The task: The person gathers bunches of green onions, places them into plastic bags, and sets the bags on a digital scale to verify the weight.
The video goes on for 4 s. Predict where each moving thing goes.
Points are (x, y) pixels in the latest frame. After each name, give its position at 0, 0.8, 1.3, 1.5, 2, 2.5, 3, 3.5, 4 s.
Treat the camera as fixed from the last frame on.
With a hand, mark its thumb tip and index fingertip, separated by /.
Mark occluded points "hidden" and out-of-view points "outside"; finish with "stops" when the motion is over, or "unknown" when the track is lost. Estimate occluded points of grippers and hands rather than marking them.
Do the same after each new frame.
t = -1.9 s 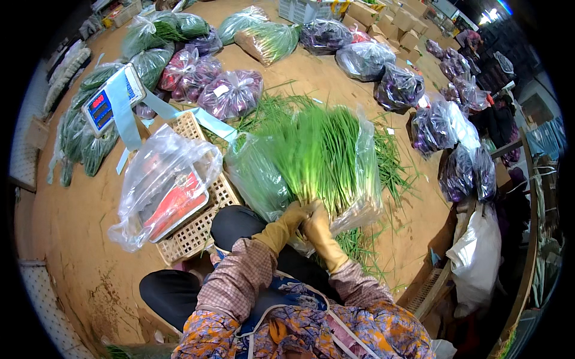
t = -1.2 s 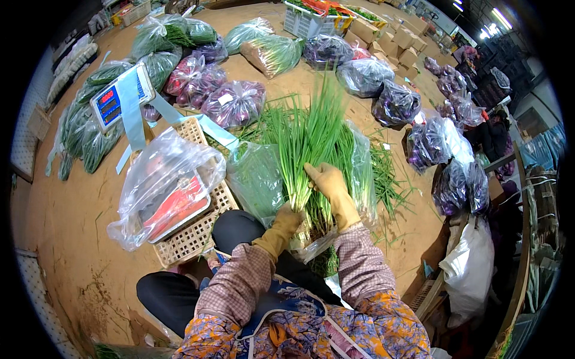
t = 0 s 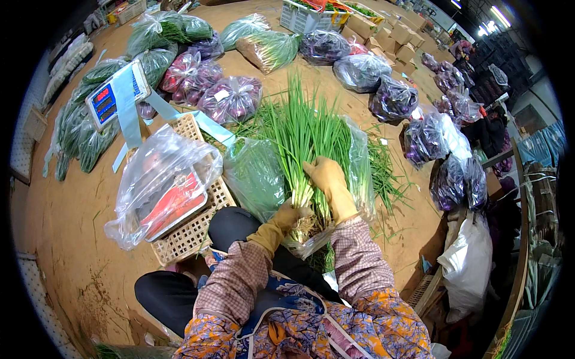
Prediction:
bunch of green onions: (299, 153) (294, 155) (308, 157) (306, 155) (310, 157) (312, 159) (319, 160) (318, 163) (314, 160)
left hand: (311, 210)/(310, 200) (307, 202)/(310, 204) (309, 203)/(315, 209) (307, 203)/(312, 209) (305, 206)/(311, 213) (304, 205)/(310, 213) (300, 208)/(308, 213) stops
right hand: (308, 163)/(316, 170) (350, 212)/(351, 211) (328, 151)/(330, 155) (348, 154)/(348, 159) (338, 162)/(338, 167) (345, 165)/(346, 173) (356, 163)/(360, 141) (391, 186)/(392, 185) (358, 158)/(360, 156)

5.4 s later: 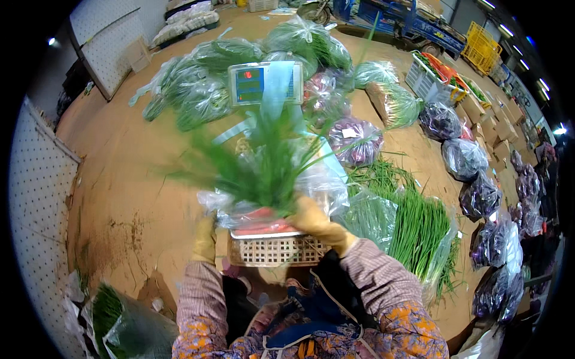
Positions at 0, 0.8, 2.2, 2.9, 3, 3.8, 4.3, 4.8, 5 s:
bunch of green onions: (261, 171) (272, 191) stops
large plastic bag of green onions: (418, 238) (418, 238) (414, 242) (416, 240) (417, 241) (416, 252) (418, 248) (417, 245) (413, 244)
left hand: (220, 209)/(219, 207) (193, 195)/(190, 189) (245, 243)/(238, 225) (377, 284)/(371, 281) (383, 285)/(377, 283) (374, 302)/(369, 299) (382, 299)/(382, 294) stops
right hand: (288, 213)/(289, 199) (351, 208)/(351, 197) (378, 284)/(383, 283) (383, 283)/(386, 283) (389, 279)/(391, 278) (446, 349)/(446, 349) (415, 287)/(434, 287) (424, 289)/(433, 288) (440, 287)/(446, 285)

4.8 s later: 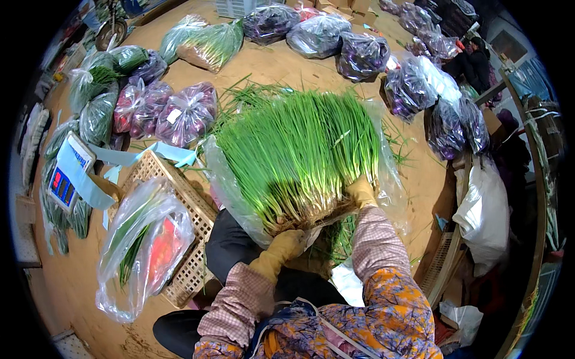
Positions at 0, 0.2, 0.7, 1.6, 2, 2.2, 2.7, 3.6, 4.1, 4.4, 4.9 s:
bunch of green onions: (357, 144) (356, 140) (318, 167) (297, 170) (297, 172) (291, 171) (293, 171) (294, 174) (295, 177) (297, 179) (294, 169)
left hand: (305, 240)/(303, 235) (305, 239)/(304, 234) (303, 209)/(301, 209) (297, 213)/(284, 211) (310, 224)/(299, 213) (300, 225)/(284, 216) (298, 220)/(285, 213) (299, 225)/(282, 215) (295, 225)/(284, 213) (294, 222)/(282, 213) (289, 208)/(294, 208)
right hand: (352, 189)/(362, 179) (365, 179)/(373, 169) (332, 219)/(323, 212) (303, 211)/(309, 209) (315, 205)/(325, 193) (300, 185)/(311, 180) (294, 205)/(295, 206) (308, 192)/(308, 181) (332, 261)/(336, 260) (350, 266)/(353, 263) (304, 199)/(310, 190)

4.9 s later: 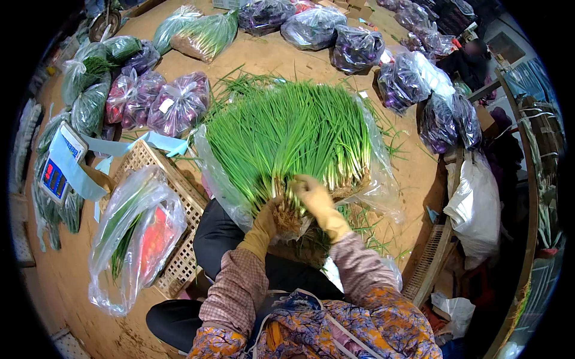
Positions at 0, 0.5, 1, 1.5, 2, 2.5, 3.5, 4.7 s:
bunch of green onions: (284, 157) (279, 157) (281, 160) (277, 161) (273, 161) (280, 157) (267, 162) (313, 154)
left hand: (279, 196)/(284, 197) (281, 195)/(278, 196) (276, 195)/(273, 200) (282, 195)/(274, 197) (289, 196)/(273, 199) (279, 197)/(269, 196) (265, 184)/(266, 188) (297, 221)/(295, 172)
right hand: (294, 187)/(300, 178) (285, 193)/(290, 180) (295, 193)/(305, 183) (295, 182)/(306, 162) (303, 157)/(302, 157) (289, 199)/(290, 202) (337, 178)/(339, 169) (305, 194)/(287, 185)

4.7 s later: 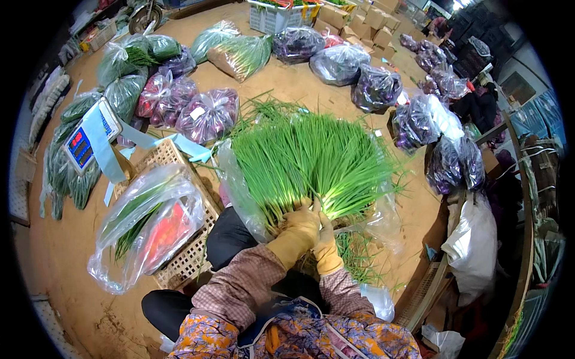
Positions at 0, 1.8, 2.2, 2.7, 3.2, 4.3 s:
clear plastic bag: (147, 226) (147, 226) (146, 209) (153, 210) (137, 190) (137, 190)
bunch of green onions: (337, 175) (148, 145) (116, 283) (142, 211) (135, 188) (135, 188)
left hand: (312, 235)/(317, 192) (123, 276)/(119, 280) (102, 274)/(102, 264) (100, 273)/(102, 270) (118, 261)/(100, 255) (303, 248)/(298, 237)
right hand: (322, 212)/(307, 203) (147, 186)/(145, 175) (143, 252)/(134, 245) (177, 182)/(174, 175) (345, 220)/(353, 212) (341, 222)/(335, 219)

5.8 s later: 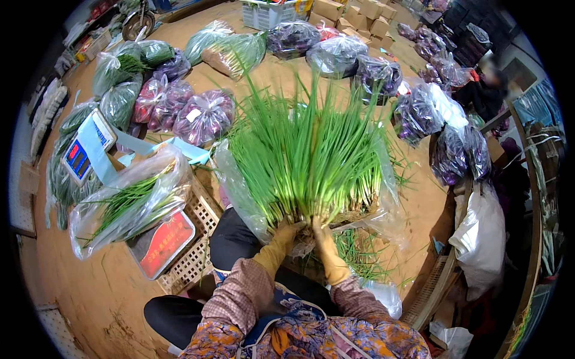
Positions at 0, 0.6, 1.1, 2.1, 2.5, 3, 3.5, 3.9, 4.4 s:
bunch of green onions: (307, 166) (288, 178) (282, 178) (281, 178) (279, 180) (272, 178) (277, 175) (274, 175) (272, 174)
left hand: (305, 218)/(303, 214) (289, 220)/(270, 216) (288, 217)/(277, 212) (290, 217)/(279, 210) (286, 220)/(275, 212) (289, 218)/(280, 212) (291, 215)/(279, 211) (287, 212)/(279, 208) (289, 213)/(283, 205)
right hand: (314, 217)/(319, 216) (299, 210)/(307, 214) (294, 191)/(296, 196) (296, 195)/(302, 195) (348, 191)/(344, 194) (285, 185)/(287, 179) (292, 212)/(292, 219) (343, 236)/(344, 234) (276, 179)/(283, 183)

